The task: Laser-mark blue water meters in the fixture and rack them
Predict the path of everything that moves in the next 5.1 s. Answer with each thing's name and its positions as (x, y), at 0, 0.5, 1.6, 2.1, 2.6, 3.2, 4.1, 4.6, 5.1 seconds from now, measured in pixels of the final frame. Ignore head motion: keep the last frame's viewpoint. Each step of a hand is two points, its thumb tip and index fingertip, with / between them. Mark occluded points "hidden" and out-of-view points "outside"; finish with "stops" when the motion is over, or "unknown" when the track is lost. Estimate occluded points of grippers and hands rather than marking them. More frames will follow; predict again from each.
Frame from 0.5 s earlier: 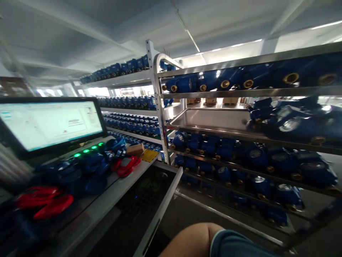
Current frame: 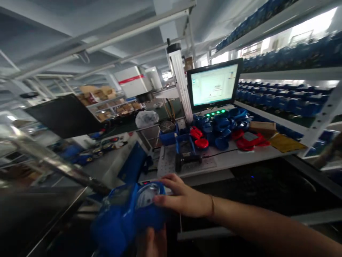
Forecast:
blue water meter with brass fittings: (130, 214) (159, 144) (165, 134) (166, 136) stops
right hand: (153, 203)/(152, 185) (169, 148)/(167, 142) (170, 135)/(169, 135) (170, 135)/(170, 135) (185, 181)/(184, 183) (181, 158)/(180, 159) (171, 139)/(174, 132) (172, 138)/(174, 132) (175, 136)/(174, 132)

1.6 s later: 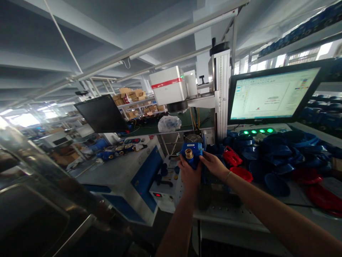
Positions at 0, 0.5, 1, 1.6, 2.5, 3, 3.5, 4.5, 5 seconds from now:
left hand: (200, 161)/(180, 155) (199, 166)/(182, 159) (199, 170)/(184, 160) stops
right hand: (198, 157)/(196, 155) (199, 156)/(197, 154) (218, 244)/(214, 241) (216, 202)/(213, 199) (199, 161)/(202, 150) (199, 159)/(202, 150) (203, 157)/(202, 151) unknown

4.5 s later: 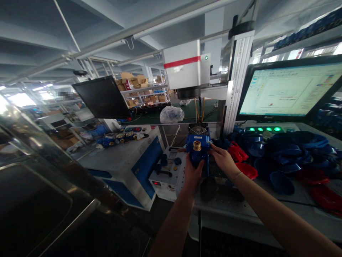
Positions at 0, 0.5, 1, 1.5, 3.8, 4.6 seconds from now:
left hand: (202, 161)/(190, 152) (202, 161)/(190, 152) (203, 161)/(189, 153) (202, 160)/(189, 153) outside/(170, 253) outside/(159, 250)

